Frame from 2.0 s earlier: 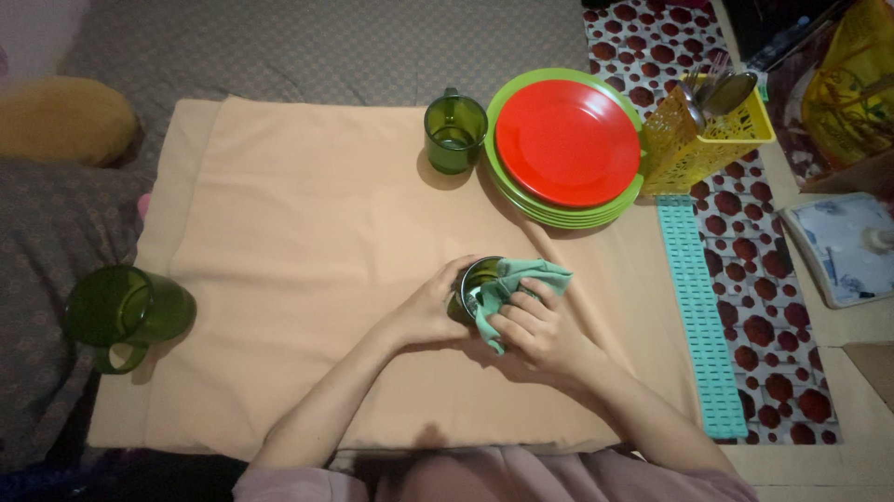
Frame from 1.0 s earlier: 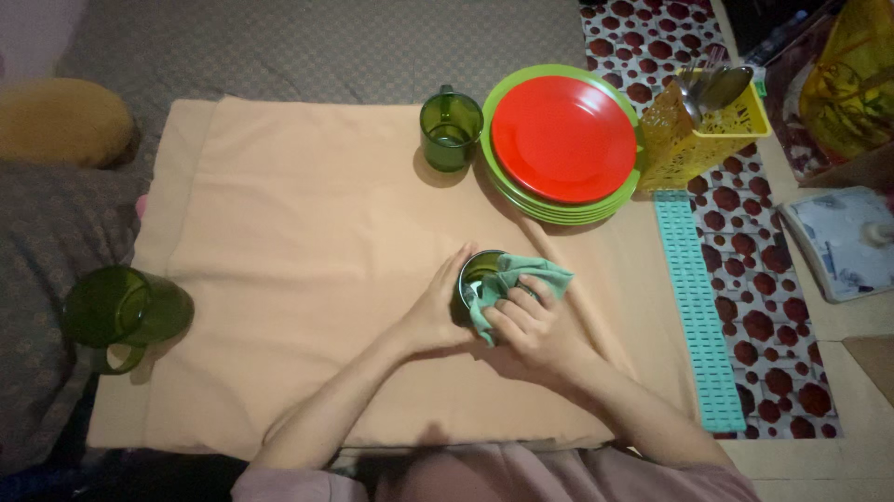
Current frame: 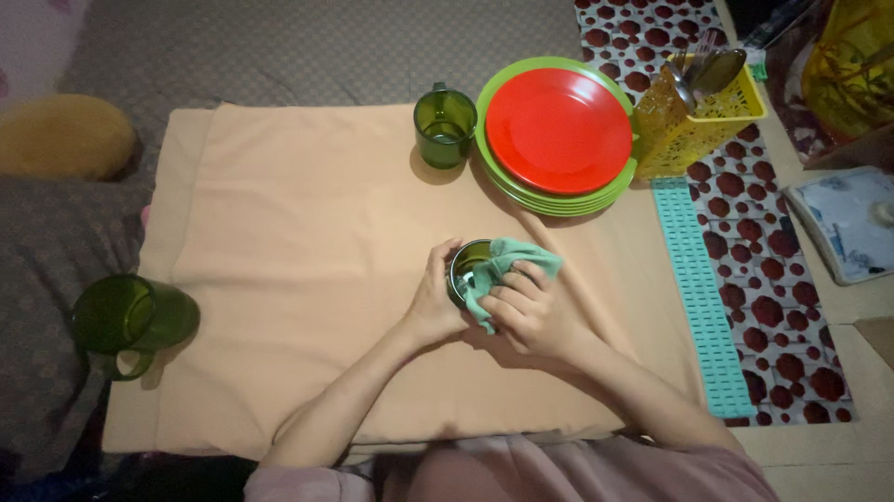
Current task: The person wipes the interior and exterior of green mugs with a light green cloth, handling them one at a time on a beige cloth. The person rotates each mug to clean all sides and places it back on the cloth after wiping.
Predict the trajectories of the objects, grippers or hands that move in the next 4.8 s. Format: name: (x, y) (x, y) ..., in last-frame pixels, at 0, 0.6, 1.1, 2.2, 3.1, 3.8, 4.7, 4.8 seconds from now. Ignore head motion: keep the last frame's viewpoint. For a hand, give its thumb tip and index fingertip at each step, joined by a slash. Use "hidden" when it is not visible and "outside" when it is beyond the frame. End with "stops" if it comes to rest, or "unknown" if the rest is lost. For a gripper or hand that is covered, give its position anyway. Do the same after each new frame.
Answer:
light green cloth: (506, 271) (503, 269) (506, 270) (507, 265) (504, 270) (505, 261) (502, 252) (499, 249)
left hand: (494, 320)/(458, 240) (483, 329)/(444, 230) (455, 314)/(462, 249) (456, 302)/(451, 237) (485, 322)/(453, 244) (493, 317)/(445, 243) (487, 313)/(454, 233) (485, 309)/(449, 228)
right hand: (471, 335)/(480, 305) (490, 320)/(482, 299) (489, 319)/(481, 298) (493, 316)/(483, 297) (487, 321)/(480, 301) (488, 319)/(483, 298) (491, 313)/(490, 288) (504, 291)/(488, 270)

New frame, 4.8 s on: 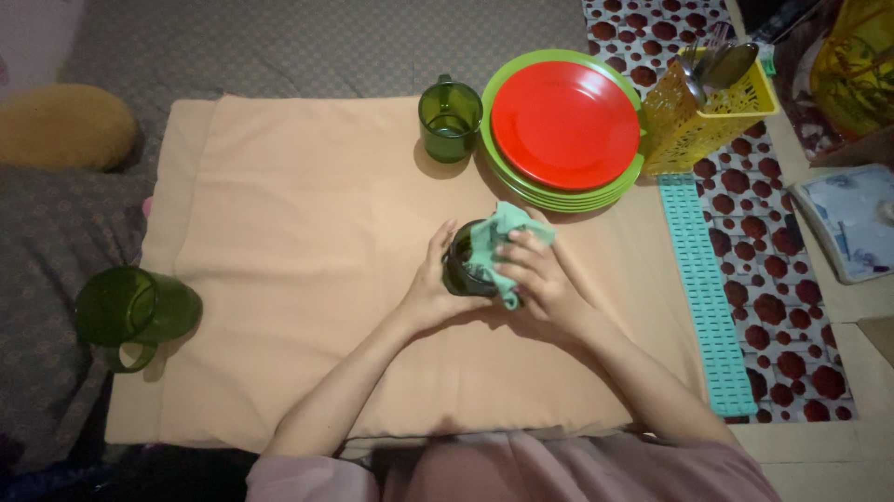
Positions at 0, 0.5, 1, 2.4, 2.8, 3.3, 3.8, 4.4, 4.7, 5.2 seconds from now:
green glass mug: (468, 259) (455, 251) (473, 281) (488, 279) (469, 274) (463, 282) (452, 271) (446, 277) (470, 293) (448, 271)
light green cloth: (503, 243) (486, 251) (507, 258) (534, 253) (526, 265) (536, 241) (467, 286) (469, 289) (500, 274) (464, 295)
left hand: (488, 303)/(452, 221) (468, 268)/(456, 234) (455, 298)/(476, 249) (473, 278)/(464, 236) (477, 285)/(434, 232) (438, 269)/(461, 250) (419, 250)/(467, 255) (410, 256)/(457, 252) (459, 283)/(471, 256) (431, 256)/(470, 253)
right hand: (508, 285)/(493, 264) (482, 312)/(473, 281) (499, 309)/(515, 289) (541, 259)/(534, 239) (540, 264)/(517, 248) (553, 272)/(550, 248) (477, 335)/(465, 310) (474, 344)/(467, 314) (500, 311)/(498, 274) (473, 344)/(458, 328)

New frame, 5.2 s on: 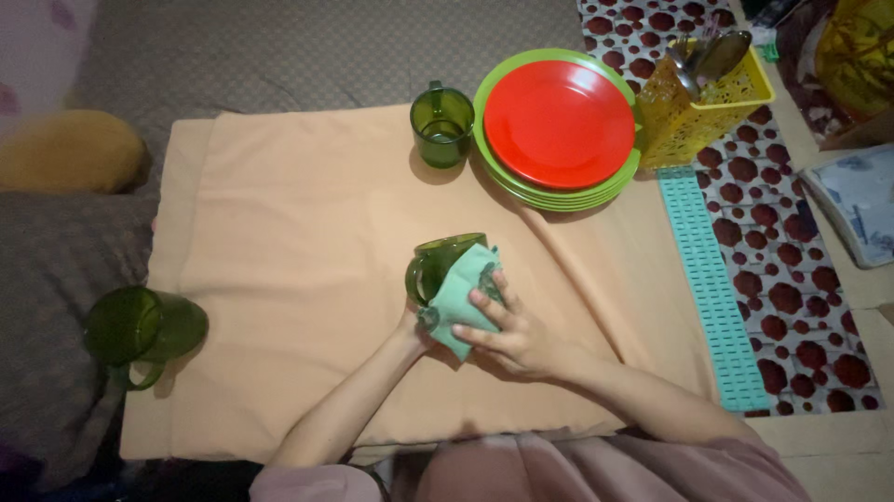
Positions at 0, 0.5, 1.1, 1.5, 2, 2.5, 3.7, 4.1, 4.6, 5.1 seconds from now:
green glass mug: (447, 275) (465, 294) (465, 291) (453, 270) (474, 289) (461, 265) (468, 281) (454, 268) (462, 279) (463, 264)
light green cloth: (462, 298) (499, 272) (499, 273) (466, 298) (510, 262) (466, 303) (505, 273) (472, 296) (485, 297) (473, 299)
left hand: (429, 260)/(469, 255) (438, 270)/(474, 265) (440, 262)/(474, 241) (377, 264)/(446, 250) (457, 297)/(470, 261) (426, 273)/(467, 249) (443, 286)/(476, 260) (421, 273)/(470, 264) (430, 284)/(466, 266) (431, 275)/(478, 263)
right hand: (474, 347)/(457, 332) (508, 304)/(501, 265) (509, 305)/(498, 267) (483, 341)/(465, 324) (513, 290)/(518, 248) (472, 349)/(459, 332) (509, 307)/(509, 265) (477, 350)/(475, 324) (495, 332)/(486, 310) (477, 350)/(466, 330)

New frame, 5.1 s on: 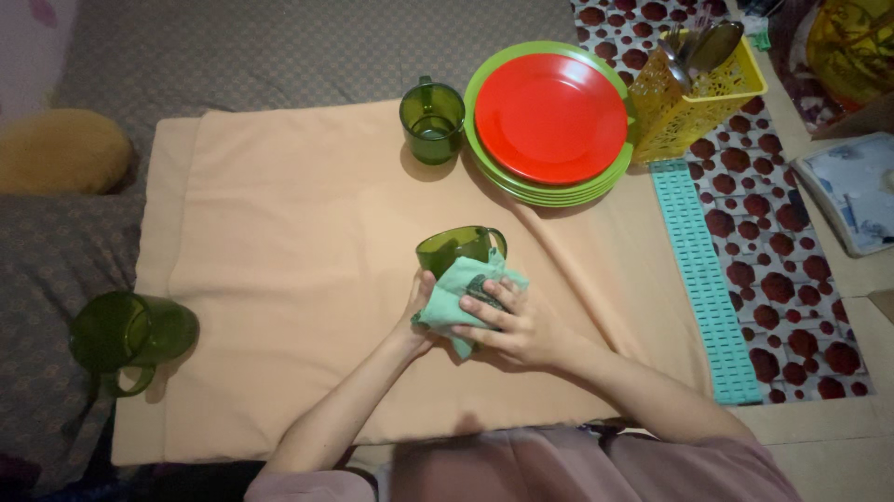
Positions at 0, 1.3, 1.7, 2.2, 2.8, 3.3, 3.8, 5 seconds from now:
green glass mug: (455, 262) (481, 281) (478, 283) (484, 280) (467, 266) (456, 265) (399, 215) (378, 125)
light green cloth: (465, 297) (497, 303) (499, 307) (499, 305) (558, 248) (553, 253) stops
left hand: (423, 274)/(471, 261) (486, 320)/(464, 254) (477, 320)/(435, 255) (496, 319)/(455, 267) (454, 306)/(423, 214) (469, 320)/(420, 261) (417, 260)/(360, 210) (355, 252)/(341, 199)
right hand: (470, 348)/(458, 329) (489, 324)/(492, 307) (493, 329)/(498, 312) (493, 319)/(501, 305) (574, 255)/(564, 246) (482, 304)/(493, 236) (436, 251)/(434, 200) (378, 269)/(377, 208)

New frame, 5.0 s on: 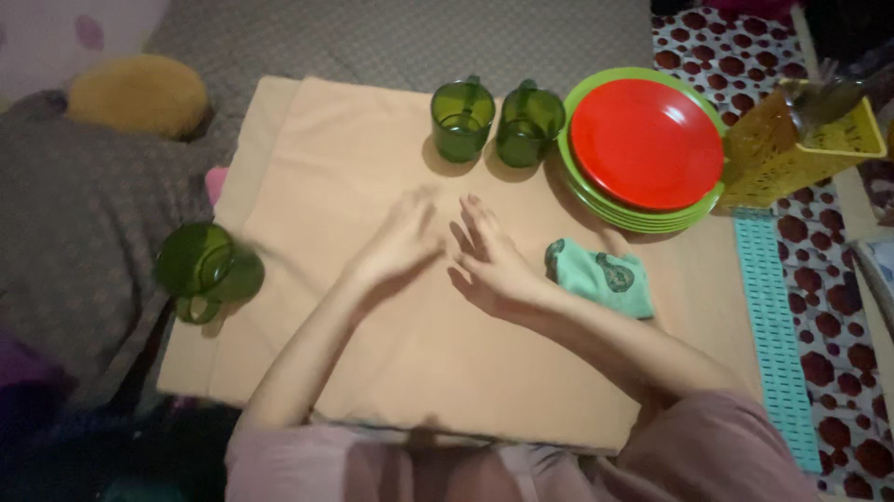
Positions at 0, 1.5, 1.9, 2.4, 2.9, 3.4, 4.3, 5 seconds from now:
green glass mug: (207, 269) (452, 231) (561, 252) (556, 257) (563, 268) (562, 263) (564, 270) (563, 273)
light green cloth: (601, 276) (601, 276) (601, 276) (593, 285) (600, 264) (531, 287) (550, 283) (544, 291)
left hand: (436, 243)/(432, 189) (458, 283)/(414, 207) (565, 285)/(537, 218) (551, 298)/(537, 224) (553, 304)/(551, 236) (548, 307)/(544, 236) (552, 303)/(550, 242) (555, 314)/(552, 248)
right hand: (463, 261)/(466, 205) (478, 262)/(499, 206) (572, 281)/(601, 237) (607, 331)/(614, 265) (643, 283)/(644, 247) (549, 319)/(583, 293) (554, 306)/(574, 298) (562, 305)/(575, 302)

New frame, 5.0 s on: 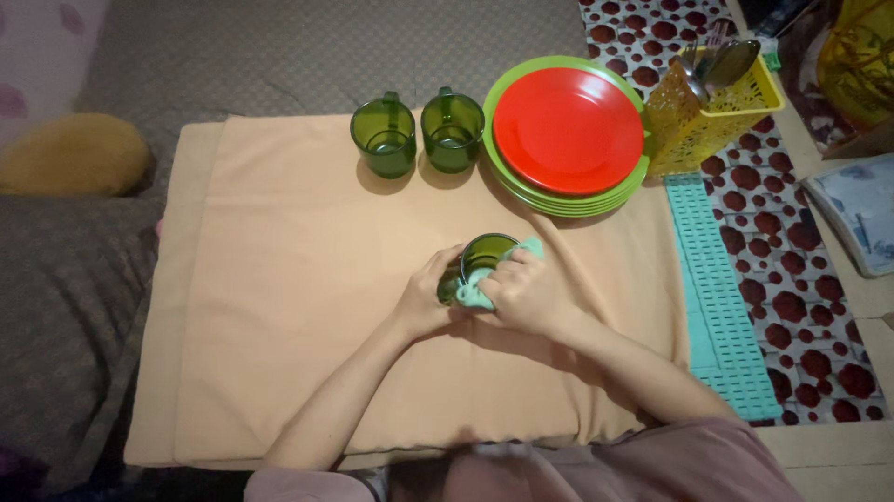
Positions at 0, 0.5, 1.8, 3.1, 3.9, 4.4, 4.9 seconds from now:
light green cloth: (486, 283) (488, 309) (501, 309) (497, 317) (517, 289) (499, 264) (531, 267)
left hand: (478, 309)/(465, 245) (478, 317)/(472, 260) (467, 291)/(481, 256) (460, 299)/(482, 257) (476, 308)/(464, 237) (485, 308)/(465, 242) (484, 311)/(475, 270)
right hand: (482, 299)/(493, 294) (462, 351)/(494, 303) (485, 303)/(475, 298) (500, 308)/(475, 293) (536, 306)/(508, 291) (485, 314)/(484, 271) (550, 273)/(501, 231)

